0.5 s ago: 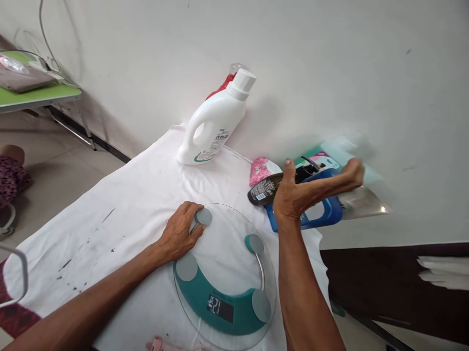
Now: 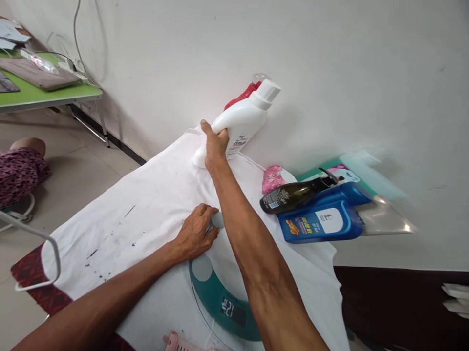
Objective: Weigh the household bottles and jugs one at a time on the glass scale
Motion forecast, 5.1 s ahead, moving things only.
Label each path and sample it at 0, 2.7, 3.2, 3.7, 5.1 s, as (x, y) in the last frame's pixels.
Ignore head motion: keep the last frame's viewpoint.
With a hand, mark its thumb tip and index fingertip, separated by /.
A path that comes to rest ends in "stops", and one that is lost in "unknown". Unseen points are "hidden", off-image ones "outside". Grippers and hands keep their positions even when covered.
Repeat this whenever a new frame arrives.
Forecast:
white detergent jug with green label: (236, 125) (330, 257) (330, 257) (363, 264) (409, 287)
left hand: (215, 228)/(220, 215) (217, 228)/(220, 215) (217, 229)/(220, 215) (218, 228)/(220, 214) (224, 226)/(219, 212)

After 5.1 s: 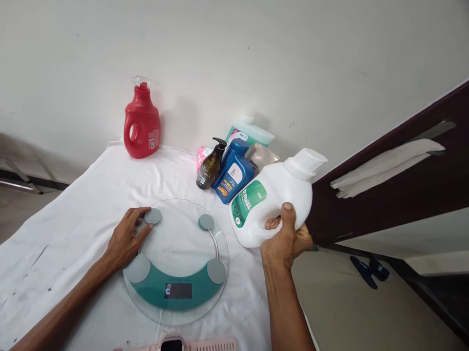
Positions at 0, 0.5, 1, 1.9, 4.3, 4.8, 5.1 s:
white detergent jug with green label: (273, 200) (286, 192) stops
red OMO detergent jug: (142, 124) (142, 124) (141, 123) (191, 141) (235, 200) (235, 200) (235, 207)
right hand: (285, 202)/(278, 221) (179, 162)/(194, 164) (114, 121)/(118, 129) (200, 121)/(185, 158) (239, 237)/(248, 252) (235, 239)/(245, 253) (261, 241)/(239, 231)

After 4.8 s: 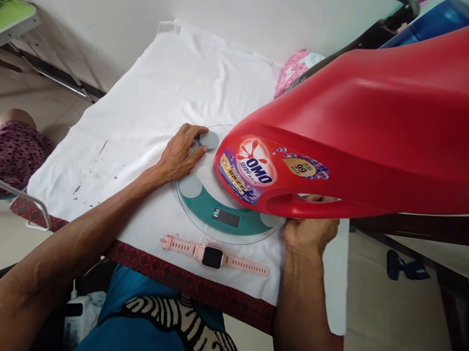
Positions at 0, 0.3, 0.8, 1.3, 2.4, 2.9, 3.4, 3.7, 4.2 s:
dark olive pump bottle: (352, 47) (352, 47) (352, 47) (352, 47) (352, 47) (352, 47) (341, 59) (335, 65) (321, 53)
red OMO detergent jug: (352, 137) (366, 145) (371, 147) (463, 187) (447, 254) (400, 241) (391, 243) stops
left hand: (203, 148)/(208, 135) (205, 147)/(208, 134) (204, 145)/(207, 133) (206, 143)/(205, 130) (210, 123)/(202, 120) (246, 98)/(234, 87) (331, 94)/(329, 56) (321, 101)/(327, 62) (322, 108)/(312, 56)
right hand: (315, 191)/(321, 208) (447, 210)/(375, 181) outside/(360, 191) unknown

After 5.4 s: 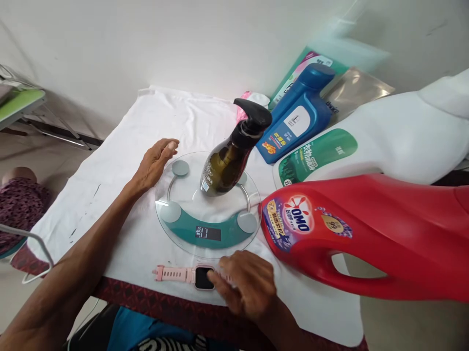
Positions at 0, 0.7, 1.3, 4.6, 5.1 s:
left hand: (176, 143)/(182, 148) (176, 145)/(184, 157) (177, 146)/(184, 158) (249, 121)/(241, 96) (254, 119)/(245, 91)
right hand: (216, 270)/(220, 273) (192, 281)/(201, 284) (192, 275)/(199, 268) unknown

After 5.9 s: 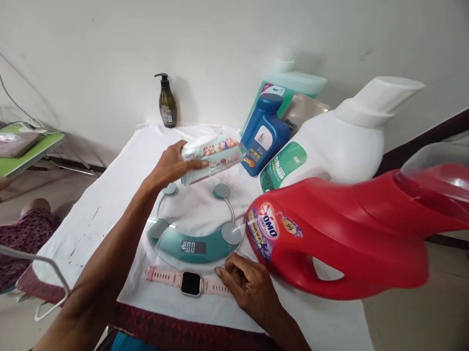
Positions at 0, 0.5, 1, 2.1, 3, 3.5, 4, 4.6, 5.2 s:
pink wet wipes pack: (213, 158) (198, 204) (196, 204) (196, 204) (181, 132) (184, 119) stops
blue plastic bottle: (264, 137) (264, 137) (264, 137) (264, 137) (264, 137) (264, 137) (261, 138) (250, 144) (184, 139)
left hand: (204, 163)/(193, 154) (189, 227)/(187, 191) (145, 171)/(150, 183) (162, 187)/(160, 168) (178, 134)/(167, 136) (188, 127)/(173, 116) (288, 116)/(270, 112) (267, 140)/(252, 131) (201, 135)/(182, 126)

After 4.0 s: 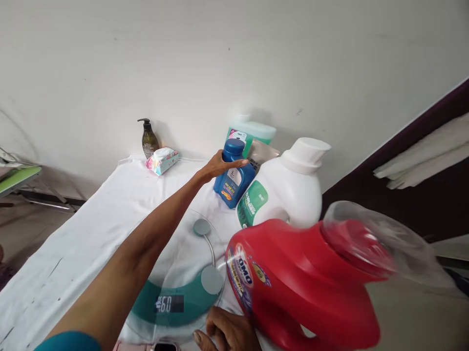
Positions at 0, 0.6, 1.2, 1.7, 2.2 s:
blue plastic bottle: (234, 175) (225, 181) (160, 183) (171, 222) (169, 226)
left hand: (250, 161)/(238, 155) (236, 180)/(224, 171) (167, 187)/(152, 176) (177, 231)/(154, 224) (114, 211)/(128, 212)

